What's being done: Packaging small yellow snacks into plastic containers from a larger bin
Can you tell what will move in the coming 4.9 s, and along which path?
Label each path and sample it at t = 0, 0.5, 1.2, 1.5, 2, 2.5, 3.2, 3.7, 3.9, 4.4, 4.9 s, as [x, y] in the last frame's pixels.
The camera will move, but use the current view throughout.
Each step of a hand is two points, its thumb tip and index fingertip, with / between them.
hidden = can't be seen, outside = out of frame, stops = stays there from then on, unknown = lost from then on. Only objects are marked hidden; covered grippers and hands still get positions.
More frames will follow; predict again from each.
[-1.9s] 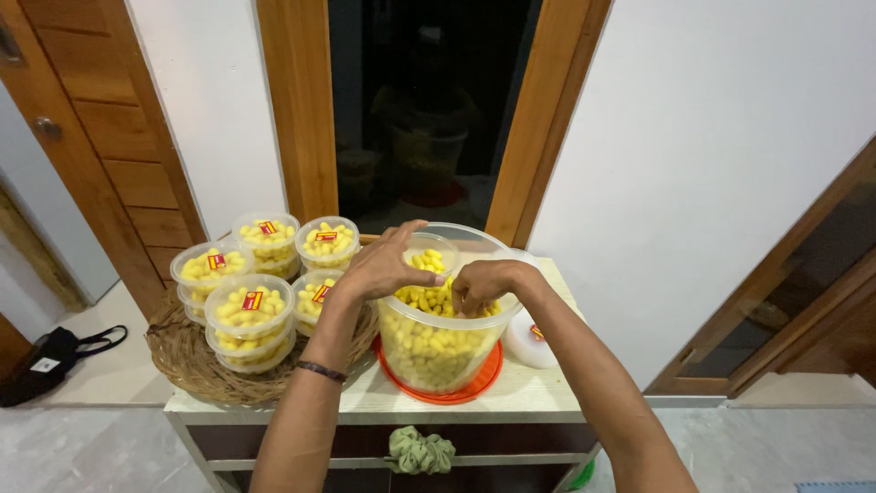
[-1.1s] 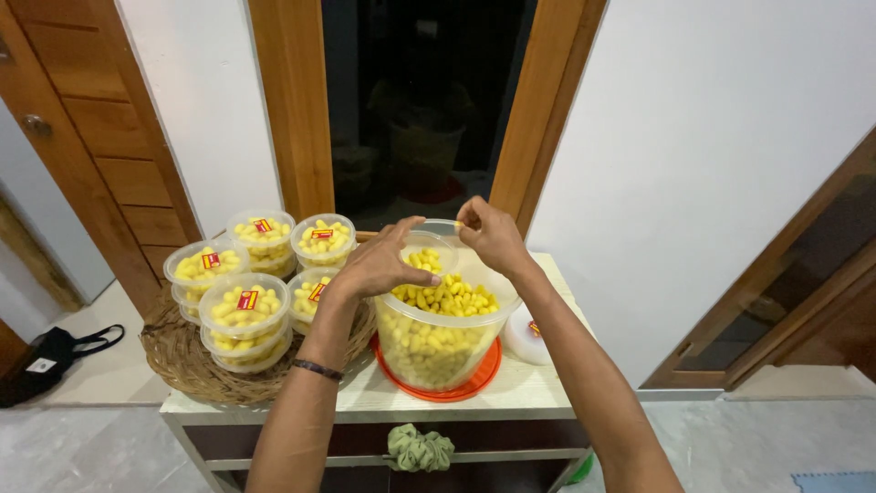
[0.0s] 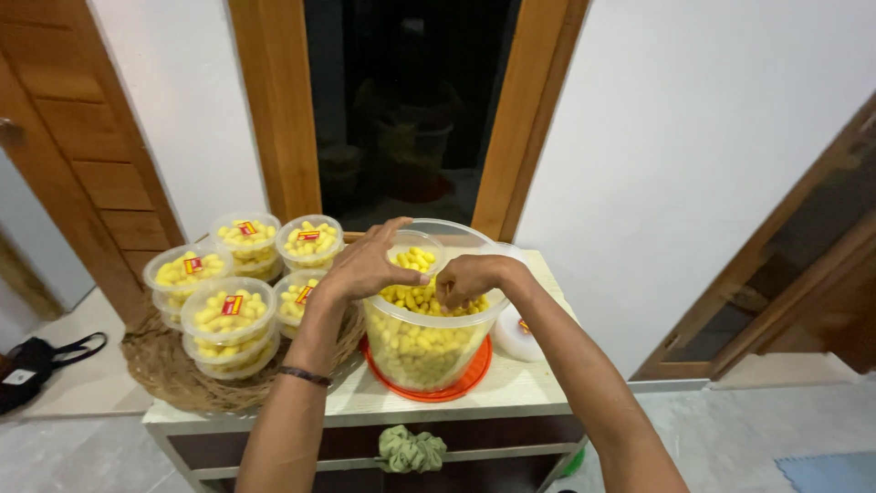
right hand: [446, 312]/[445, 306] [451, 304]/[451, 302] [426, 240]/[424, 227] [420, 248]/[418, 240] [422, 237]/[422, 230] [472, 309]/[472, 308] [455, 335]/[454, 336] [454, 327]/[463, 328] [458, 335]/[460, 336] [448, 329]/[458, 328] [443, 260]/[448, 262]

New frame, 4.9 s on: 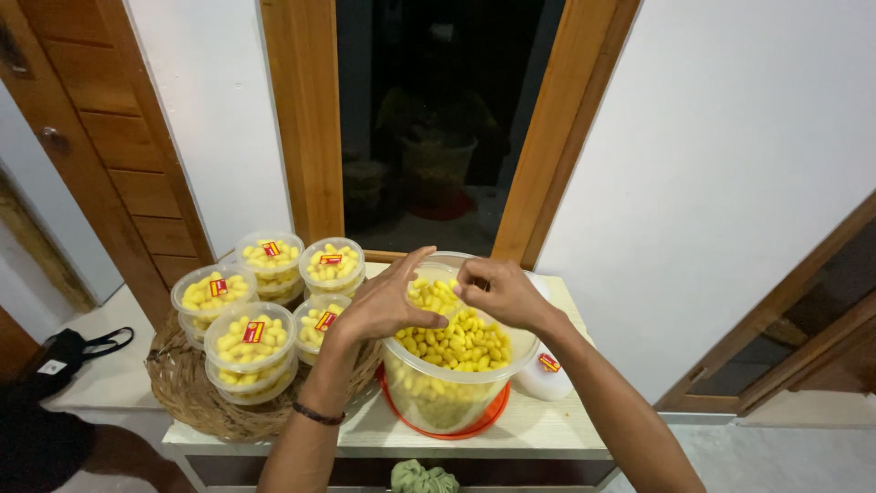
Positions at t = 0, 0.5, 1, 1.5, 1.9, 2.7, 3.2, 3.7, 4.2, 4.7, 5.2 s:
right hand: [456, 295]/[461, 296] [440, 279]/[451, 277] [478, 363]/[468, 354] [487, 356]/[484, 352] [488, 318]/[490, 318] [492, 318]/[487, 314] [500, 363]/[489, 357] [486, 316]/[478, 311] [438, 285]/[430, 274] [471, 322]/[476, 316] [472, 328]/[467, 326]

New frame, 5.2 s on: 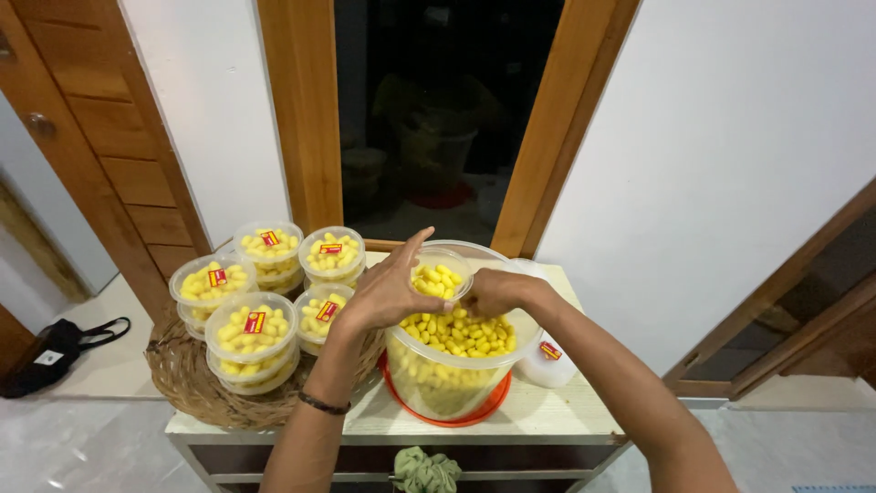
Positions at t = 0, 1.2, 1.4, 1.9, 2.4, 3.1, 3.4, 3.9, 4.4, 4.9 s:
right hand: [471, 317]/[467, 315] [450, 270]/[452, 264] [447, 273]/[446, 266] [474, 283]/[463, 276] [481, 334]/[471, 319] [489, 320]/[477, 322] [486, 331]/[472, 325] [461, 295]/[461, 291] [464, 254]/[460, 238] [473, 256]/[462, 246]

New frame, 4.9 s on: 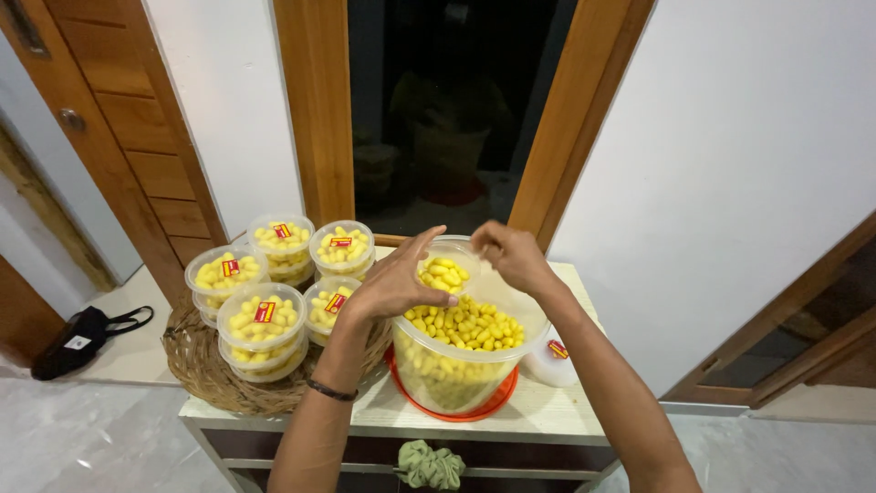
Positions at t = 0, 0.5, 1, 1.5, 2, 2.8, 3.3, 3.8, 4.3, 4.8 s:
right hand: [482, 252]/[470, 243] [487, 344]/[479, 331] [475, 301]/[475, 295] [469, 247]/[473, 233] [442, 249]/[440, 238] [485, 354]/[488, 353] [507, 347]/[497, 349] [499, 296]/[494, 291] [477, 255]/[467, 249] [504, 334]/[498, 334]

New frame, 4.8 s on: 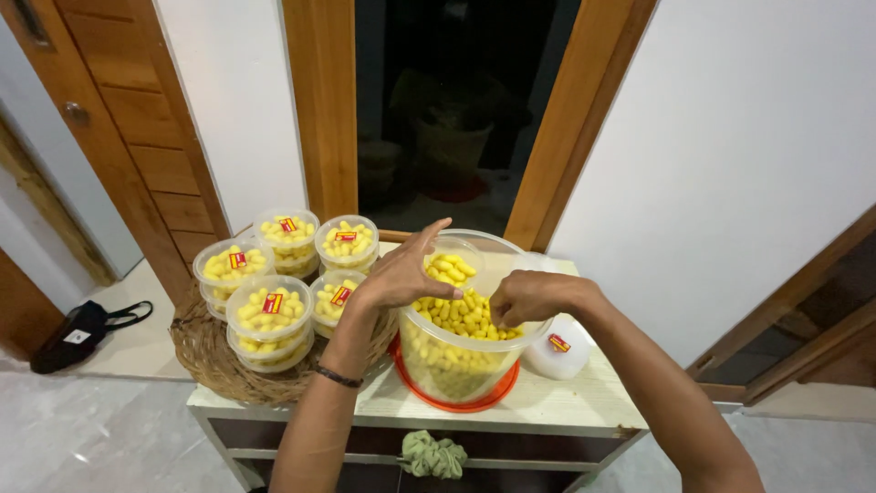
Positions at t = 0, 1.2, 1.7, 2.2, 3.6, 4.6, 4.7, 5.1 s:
right hand: [506, 327]/[501, 327] [460, 254]/[460, 245] [472, 248]/[471, 242] [488, 339]/[480, 334] [486, 271]/[480, 265] [502, 339]/[500, 341] [503, 342]/[503, 343] [506, 333]/[510, 330]

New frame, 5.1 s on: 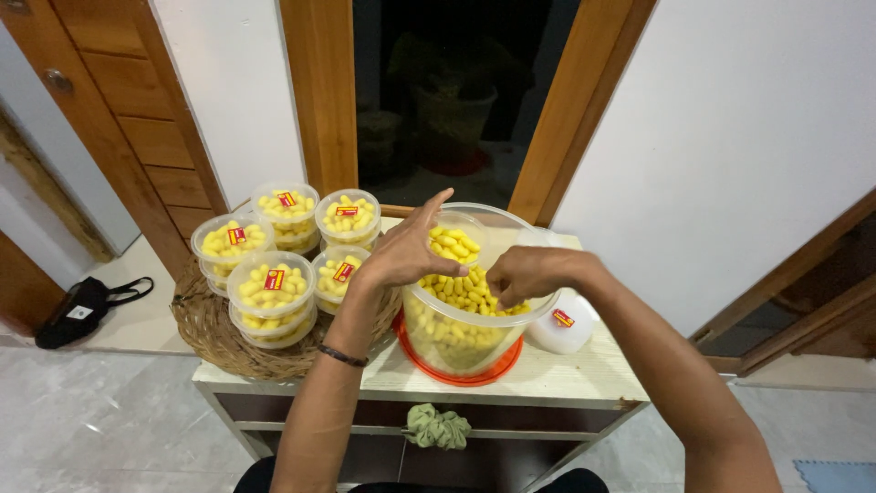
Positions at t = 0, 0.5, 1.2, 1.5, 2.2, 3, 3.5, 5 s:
right hand: [504, 305]/[508, 303] [454, 247]/[461, 239] [492, 308]/[503, 303] [477, 322]/[485, 318] [471, 224]/[486, 224] [501, 322]/[507, 322] [507, 283]/[511, 283] [482, 311]/[483, 308]

